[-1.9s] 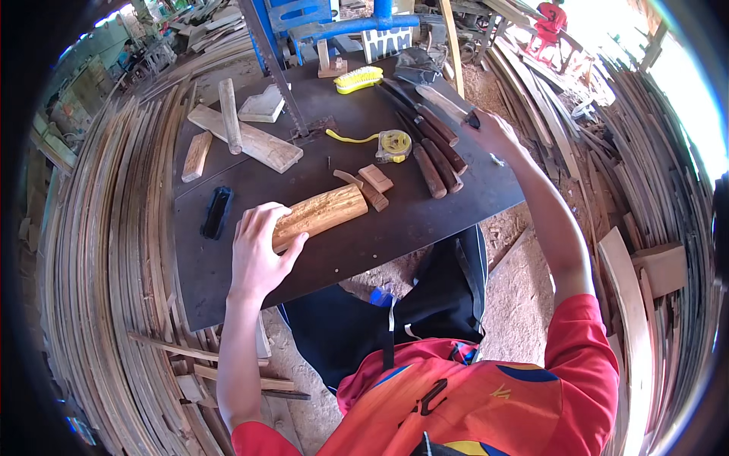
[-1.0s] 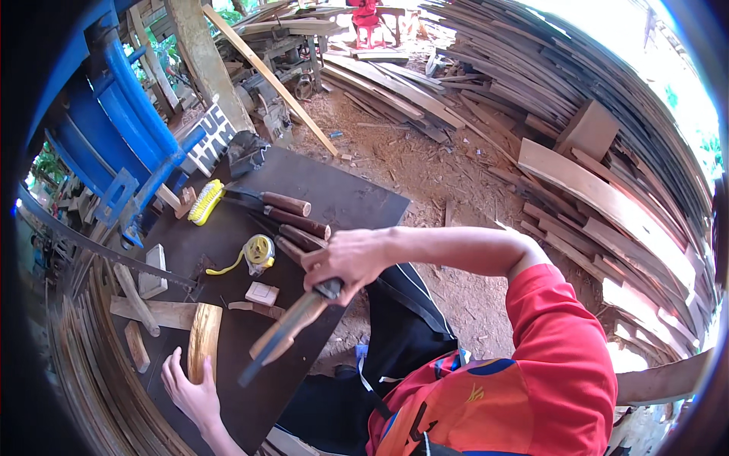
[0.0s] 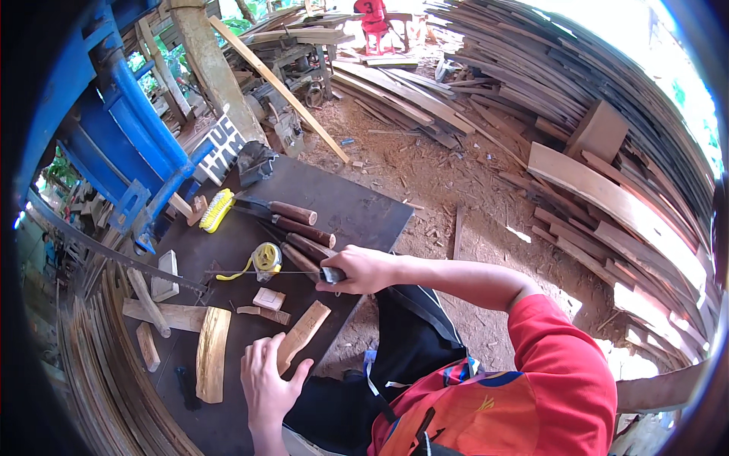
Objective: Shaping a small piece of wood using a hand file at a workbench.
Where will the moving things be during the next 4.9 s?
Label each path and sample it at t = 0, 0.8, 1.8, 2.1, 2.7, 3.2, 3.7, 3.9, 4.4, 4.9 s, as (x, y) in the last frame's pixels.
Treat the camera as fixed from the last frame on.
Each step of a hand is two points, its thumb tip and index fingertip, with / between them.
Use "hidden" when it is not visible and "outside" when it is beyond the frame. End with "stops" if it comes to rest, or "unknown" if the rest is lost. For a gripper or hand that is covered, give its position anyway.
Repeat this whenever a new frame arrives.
flat wood piece with pencil marks: (300, 336) (272, 353) (256, 377) (255, 376) (260, 376) (257, 383) (258, 383) (258, 385) (260, 377) (261, 376)
thin saw-like file blade with dark handle: (285, 272) (276, 308) (290, 349) (293, 347) (295, 346) (293, 353) (297, 358) (297, 361) (295, 344) (288, 343)
left hand: (308, 360)/(282, 341) (283, 357)/(261, 346) (260, 363)/(244, 361) (261, 363)/(245, 361) (263, 361)/(248, 361) (263, 365)/(246, 365) (264, 363)/(246, 361) stops
right hand: (318, 290)/(336, 282) (336, 329)/(327, 312) (348, 364)/(339, 351) (353, 366)/(343, 352) (355, 367)/(348, 352) (355, 363)/(347, 354) (353, 362)/(351, 355) (355, 369)/(351, 361) (346, 359)/(347, 348) (342, 359)/(343, 349)

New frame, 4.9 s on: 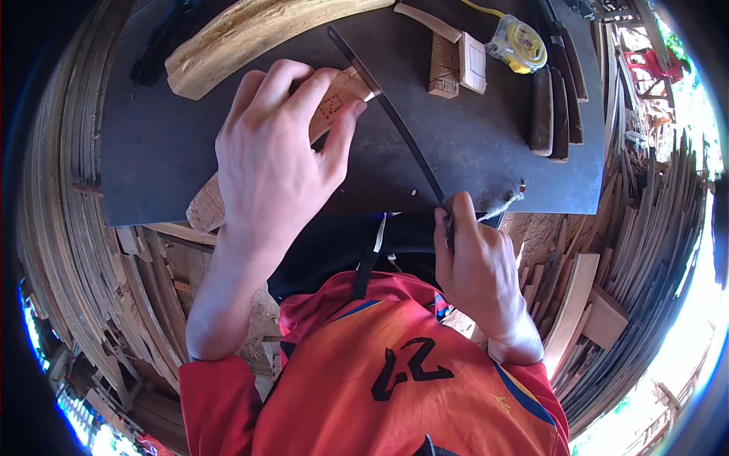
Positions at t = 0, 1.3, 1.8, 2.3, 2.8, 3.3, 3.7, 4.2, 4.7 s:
flat wood piece with pencil marks: (319, 121) (341, 108) (335, 110) (336, 117) (337, 110) (246, 155) (344, 96) (342, 109) (324, 105)
thin saw-like file blade with dark handle: (399, 123) (410, 128) (414, 141) (424, 161) (419, 154) (411, 111) (399, 109) (413, 140) (412, 140)
right hand: (434, 224)/(451, 221) (443, 219)/(457, 218) (445, 237)/(461, 238) (446, 259)/(461, 257) (438, 252)/(458, 228) (439, 184)/(455, 180) (424, 203)/(444, 178) (435, 237)/(452, 222) (446, 236)/(461, 218)

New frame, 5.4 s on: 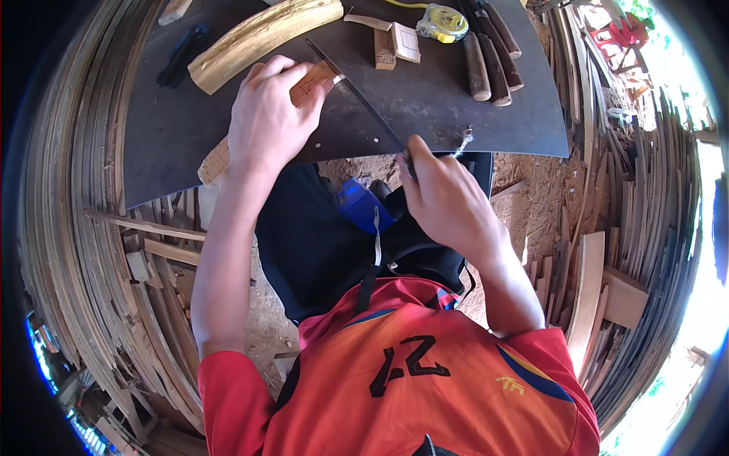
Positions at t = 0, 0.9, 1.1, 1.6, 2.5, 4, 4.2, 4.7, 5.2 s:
flat wood piece with pencil marks: (302, 92) (308, 106) (309, 108) (313, 105) (318, 103) (316, 99) stops
thin saw-like file blade with dark handle: (364, 101) (367, 108) (385, 130) (377, 120) (386, 122) (375, 107) (369, 98) (365, 100) (350, 96)
left hand: (322, 82)/(304, 69) (326, 92)/(310, 76) (329, 94)/(312, 78) (326, 96)/(318, 74) (333, 95)/(317, 77) (330, 95)/(314, 79) (332, 95)/(317, 77) (330, 98)/(316, 80) (330, 100)/(312, 82)
right hand: (402, 165)/(415, 158) (404, 176)/(415, 171) (421, 201)/(435, 200) (408, 189)/(422, 180) (419, 198)/(429, 179) (425, 187)/(434, 170) (420, 176)/(431, 165) (413, 174)/(425, 165) (397, 180)/(413, 172)

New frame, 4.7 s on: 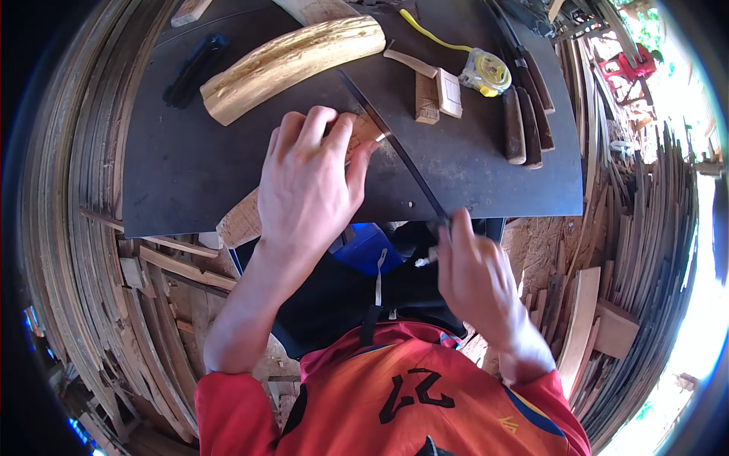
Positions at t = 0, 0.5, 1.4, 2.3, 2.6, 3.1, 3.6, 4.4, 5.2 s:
flat wood piece with pencil marks: (354, 142) (348, 142) (340, 150) (346, 152) (360, 147) (346, 152) (341, 146) (318, 158) (329, 165)
thin saw-like file blade with dark handle: (399, 150) (381, 143) (393, 153) (402, 148) (432, 187) (419, 177) (463, 212) (411, 166) (393, 155)
left hand: (362, 145)/(348, 122) (362, 148)/(344, 125) (356, 145)/(341, 119) (367, 143)/(350, 117) (372, 145)/(353, 119) (368, 142)/(350, 118) (362, 138)/(343, 111) (355, 159)/(334, 128) (356, 165)/(341, 131)
right hand: (441, 236)/(454, 229) (423, 240)/(440, 234) (432, 237)/(448, 229) (437, 241)/(454, 233) (459, 276)/(468, 266) (448, 266)/(463, 263) (490, 292)/(493, 284) (453, 257)/(463, 253) (441, 241)/(451, 231)

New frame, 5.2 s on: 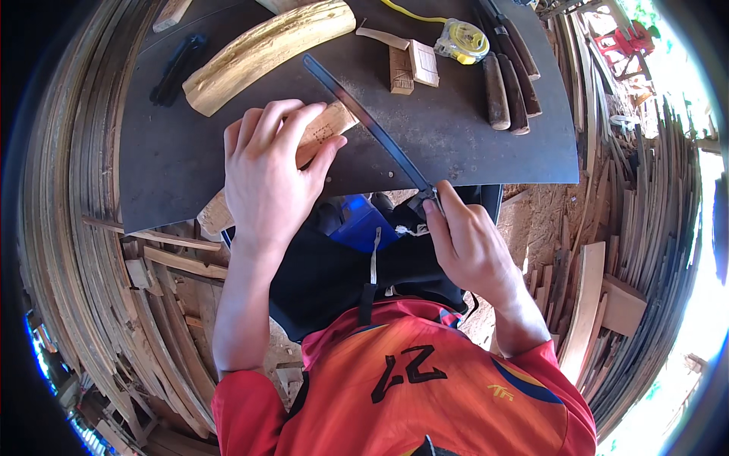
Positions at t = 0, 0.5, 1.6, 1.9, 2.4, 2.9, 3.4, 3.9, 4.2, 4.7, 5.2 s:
thin saw-like file blade with dark handle: (372, 128) (374, 128) (382, 147) (384, 153) (371, 140) (372, 143) (363, 137) (366, 139) (383, 144) (355, 131) (393, 164)
left hand: (336, 141)/(319, 108) (336, 133)/(321, 110) (335, 137)/(319, 114) (335, 139)/(319, 115) (334, 136)/(319, 113) stops
right hand: (427, 210)/(438, 200) (425, 210)/(437, 203) (422, 237)/(432, 231) (420, 243)/(429, 236) (411, 228)/(425, 223) (417, 236)/(431, 227) (414, 231)/(429, 225) (418, 231)/(431, 223) (435, 229)/(449, 219) (405, 216)/(419, 216) (437, 246)/(450, 243)

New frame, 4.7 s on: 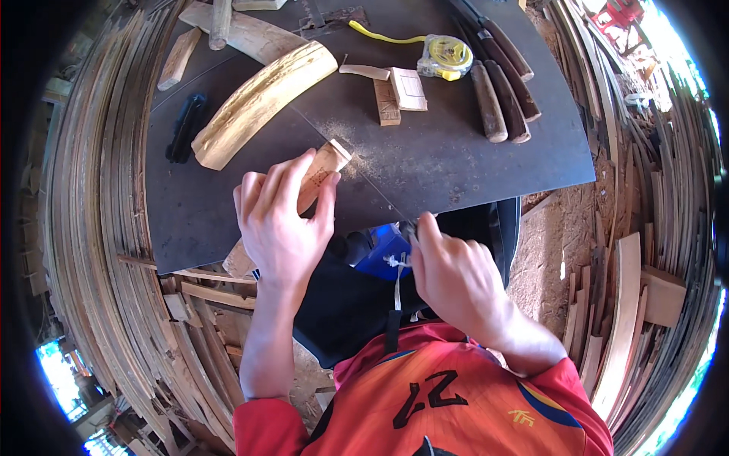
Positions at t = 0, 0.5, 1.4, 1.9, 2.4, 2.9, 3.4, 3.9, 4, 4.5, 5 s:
flat wood piece with pencil marks: (310, 189) (314, 188) (307, 183) (309, 183) (321, 188) (316, 181) (312, 162) (319, 160) (320, 158) (310, 154) (325, 155)
thin saw-like file blade with dark handle: (355, 169) (399, 194) (404, 184) (351, 159) (362, 161) (361, 162) (368, 159) (372, 154) (371, 154) (361, 147) (369, 145)
left hand: (329, 176)/(311, 155) (330, 177)/(314, 154) (322, 172)/(304, 151) (326, 174)/(307, 154) (330, 177)/(319, 158) (328, 173)/(318, 156) (331, 151)/(315, 139) (334, 150)/(319, 140) (336, 150)/(320, 140) (330, 145)/(314, 137) (339, 149)/(323, 139)
right hand: (414, 245)/(428, 243) (451, 270)/(463, 265) (459, 257)/(466, 250) (415, 230)/(428, 218) (426, 236)/(437, 226) (422, 237)/(432, 229) (425, 236)/(437, 232) (428, 234)/(442, 230) (427, 235)/(440, 230) (418, 230)/(433, 222) (422, 222)/(439, 214)

